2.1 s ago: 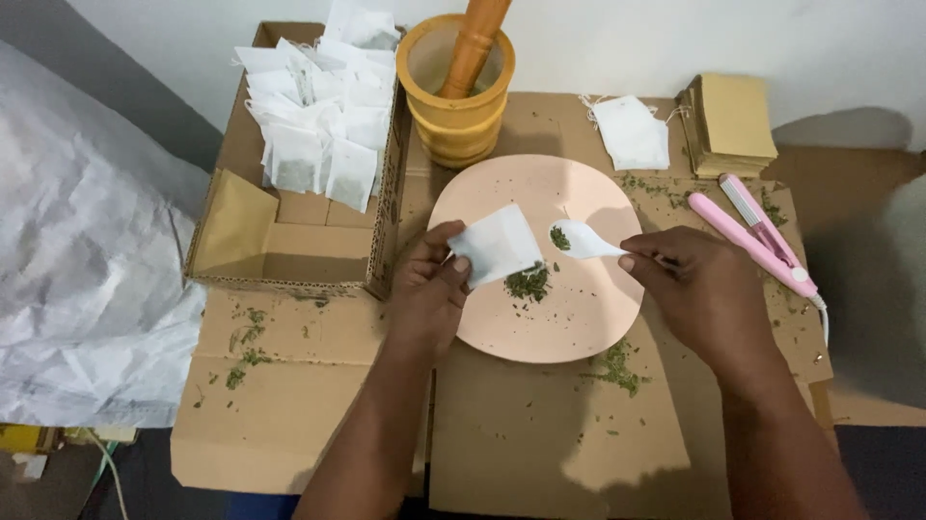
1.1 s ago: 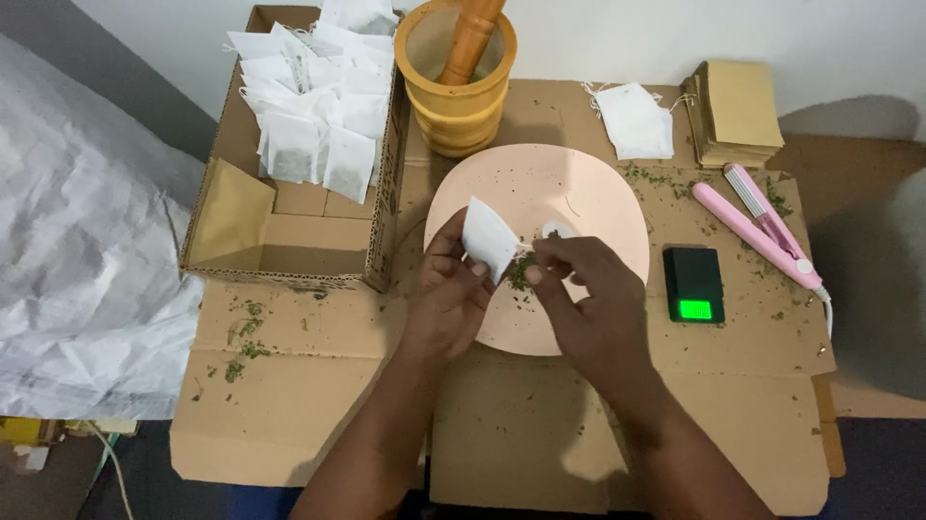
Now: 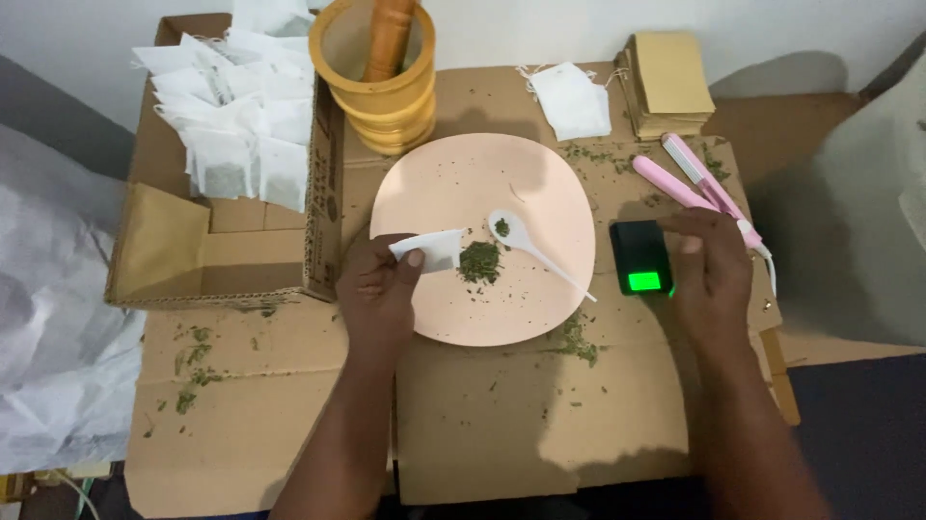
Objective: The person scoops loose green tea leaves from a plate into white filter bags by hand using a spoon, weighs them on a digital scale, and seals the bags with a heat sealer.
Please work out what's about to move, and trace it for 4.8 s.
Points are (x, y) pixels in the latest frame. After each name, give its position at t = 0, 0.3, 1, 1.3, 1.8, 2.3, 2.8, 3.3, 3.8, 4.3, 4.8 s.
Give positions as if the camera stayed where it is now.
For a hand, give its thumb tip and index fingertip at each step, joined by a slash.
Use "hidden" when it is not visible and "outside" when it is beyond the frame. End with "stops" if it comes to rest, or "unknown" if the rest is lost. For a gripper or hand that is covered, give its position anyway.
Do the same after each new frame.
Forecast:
white filter tea bag: (431, 251) (429, 256) (434, 259) (433, 259) (434, 260) (434, 259) (433, 259) (434, 260) (487, 263) (564, 272) (676, 231)
left hand: (410, 256)/(411, 243) (411, 254)/(406, 245) (419, 256)/(414, 247) (418, 255)/(416, 248) (421, 255)/(416, 246) (422, 255)/(415, 247) (420, 256)/(414, 248) (419, 255)/(415, 248) (471, 264)/(467, 254) (521, 287)/(513, 262) (392, 303)/(389, 284)
right hand: (698, 232)/(664, 222) (698, 252)/(654, 235) (694, 244)/(650, 238) (695, 244)/(652, 238) (724, 246)/(685, 219) (685, 276)/(683, 226) (680, 279)/(676, 232) (675, 275)/(671, 230) (617, 278)/(625, 244) (570, 287)/(597, 260) (681, 249)/(706, 208)

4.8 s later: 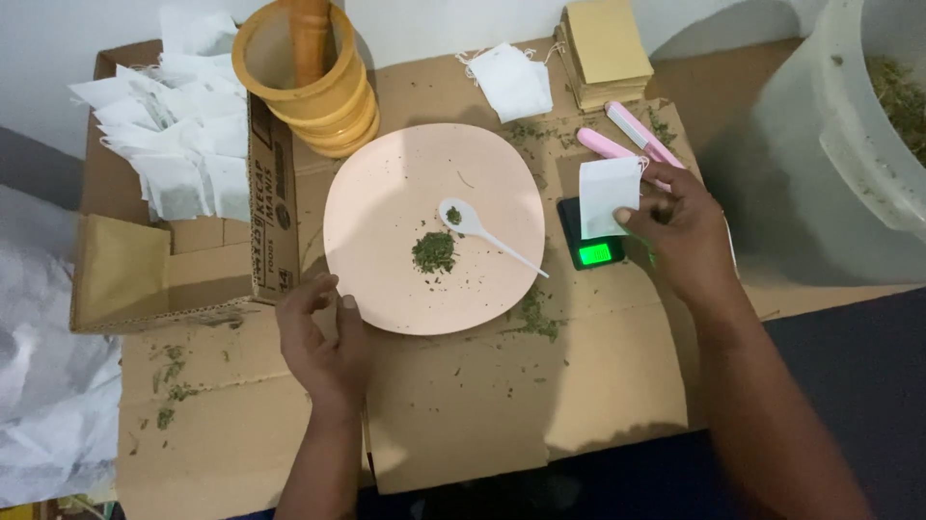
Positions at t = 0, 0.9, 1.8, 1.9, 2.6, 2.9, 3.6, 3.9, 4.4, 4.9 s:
white filter tea bag: (609, 196) (590, 206) (590, 206) (590, 206) (590, 206) (590, 206) (590, 206) (590, 206) (588, 208) (586, 199)
right hand: (618, 213)/(639, 170) (646, 197)/(647, 180) (645, 199)/(644, 181) (646, 201)/(647, 183) (649, 200)/(646, 183) (647, 200)/(645, 183) (638, 201)/(638, 181) (623, 186)/(619, 165) (599, 183)/(597, 159) (611, 178)/(608, 156)

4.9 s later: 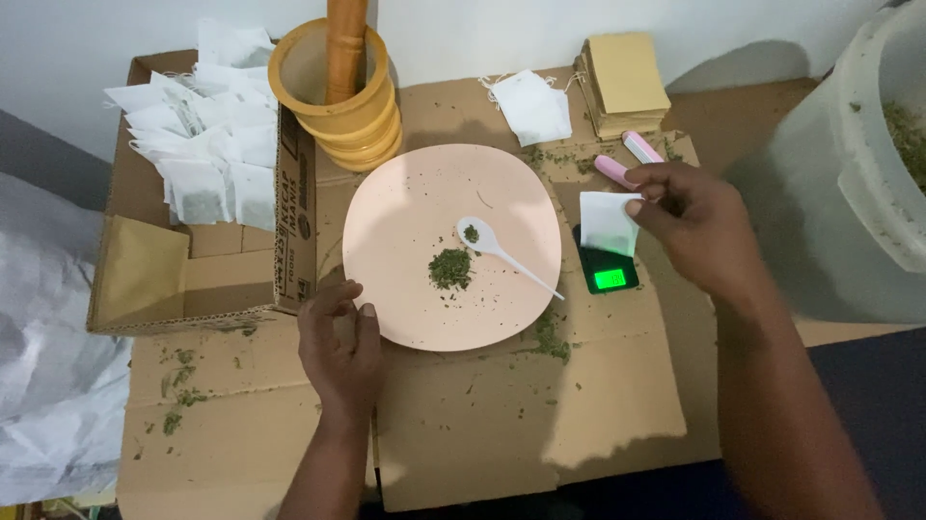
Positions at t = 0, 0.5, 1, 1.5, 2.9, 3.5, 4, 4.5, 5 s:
white filter tea bag: (609, 222) (454, 253) (393, 248) (397, 252) (412, 251) (431, 255) (429, 256) (429, 253) (423, 250)
white plastic spoon: (502, 254) (494, 249) (486, 243) (499, 241) (483, 242) (481, 250) (484, 252) (486, 251) (491, 245)
left hand: (362, 309)/(355, 290) (434, 283)/(399, 221) (384, 252)/(377, 243) (375, 256)/(385, 251) (394, 264)/(382, 224) (404, 269)/(392, 233) (401, 266)/(393, 244) (400, 264)/(394, 238) (392, 261)/(385, 237)
right hand: (633, 203)/(630, 182) (484, 247)/(483, 221) (494, 257)/(501, 233) (512, 257)/(515, 247) (492, 247)/(492, 243) (480, 255)/(477, 247) (480, 257)/(480, 247) (482, 254)/(483, 246) (493, 248)/(490, 243)

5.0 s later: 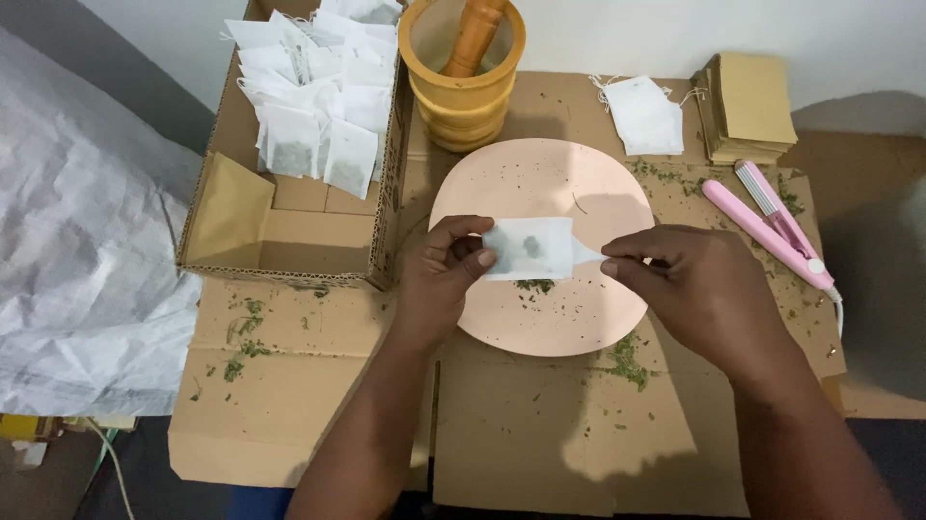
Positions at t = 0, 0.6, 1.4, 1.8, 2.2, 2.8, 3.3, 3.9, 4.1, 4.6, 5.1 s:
white filter tea bag: (528, 248) (527, 247) (481, 204) (490, 217) (520, 241) (497, 244) stops
white plastic spoon: (590, 256) (593, 256) (608, 249) (586, 245) (602, 267) stops
left hand: (491, 253)/(487, 227) (491, 252)/(486, 225) (467, 237)/(456, 199) (468, 235)/(469, 218) (518, 270)/(515, 244) (496, 253)/(498, 241) (483, 252)/(481, 238) (490, 250)/(487, 233) stops
right hand: (612, 262)/(605, 256) (617, 264)/(610, 257) (630, 267)/(632, 255) (587, 256)/(597, 242) (554, 256)/(549, 251) (748, 266)/(734, 256) (760, 283)/(724, 269) (771, 280)/(721, 272) (772, 281)/(721, 272) (771, 280)/(721, 271) (745, 308)/(746, 275)

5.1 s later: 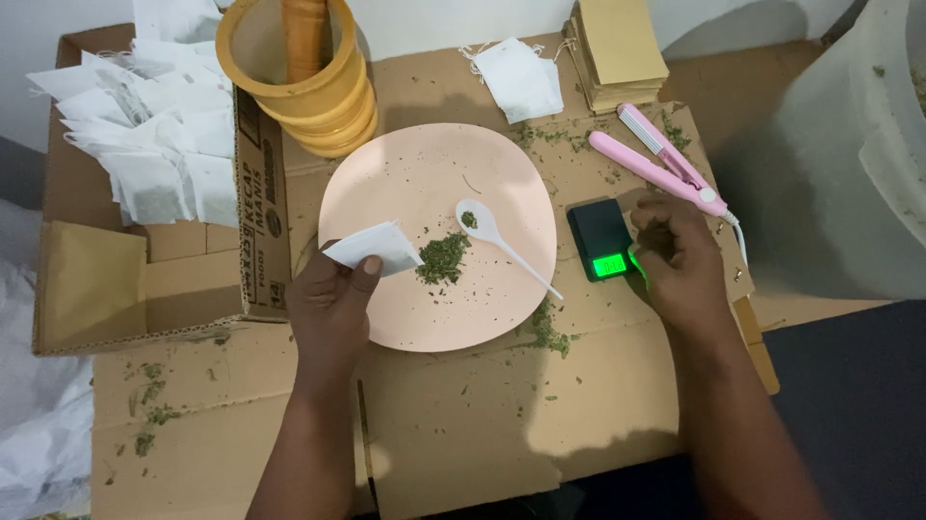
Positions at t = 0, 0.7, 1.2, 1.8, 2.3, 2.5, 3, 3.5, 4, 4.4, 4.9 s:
white filter tea bag: (376, 248) (375, 249) (378, 250) (404, 285) (565, 228) (629, 213) (616, 216) stops
left hand: (367, 256)/(366, 242) (369, 258)/(363, 240) (371, 259)/(370, 246) (405, 284)/(405, 271) (398, 273)/(399, 261) (420, 283)/(420, 268) stops
right hand: (640, 254)/(634, 221) (639, 257)/(631, 223) (654, 234)/(660, 205) (432, 293)/(431, 244) (576, 237)/(598, 192) (650, 222)/(679, 181) (639, 222)/(662, 181) (647, 209)/(658, 182) (663, 206)/(668, 186) stops

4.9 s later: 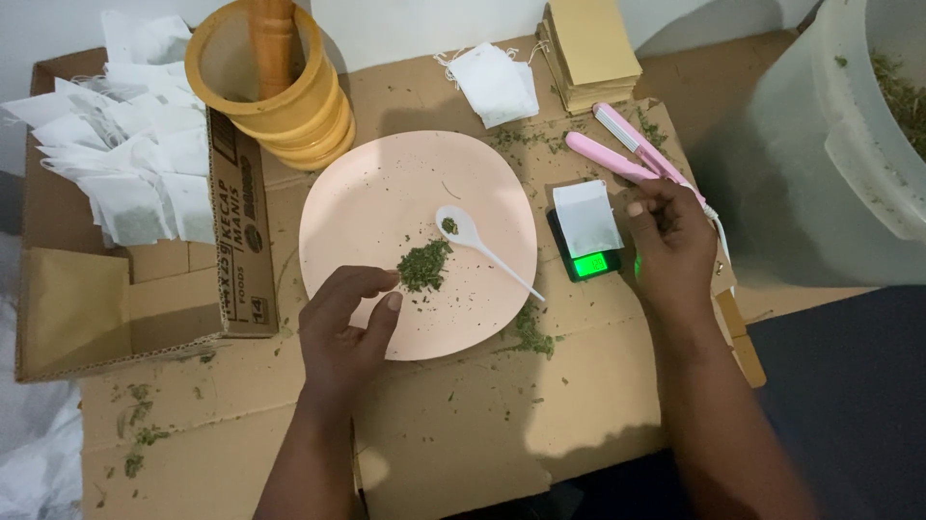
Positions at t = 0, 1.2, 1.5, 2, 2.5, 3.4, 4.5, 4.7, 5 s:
white filter tea bag: (587, 218) (587, 218) (587, 218) (587, 213) (457, 232) (389, 247) (412, 267) stops
pink heat sealer: (634, 153) (634, 153) (634, 153) (634, 153) (634, 153) (617, 155) (436, 248) stops
left hand: (394, 291)/(395, 278) (395, 292)/(395, 279) (394, 290)/(394, 276) (394, 290)/(395, 277) (452, 261)/(439, 221) (367, 257)/(375, 270) (388, 272)/(397, 274) (392, 273)/(387, 294) (391, 274)/(387, 292)
right hand: (638, 205)/(641, 183) (636, 205)/(638, 183) (618, 207)/(623, 182) (614, 191)/(625, 160) (492, 221)/(504, 181) (630, 185)/(643, 138) (472, 276)/(460, 217) stops

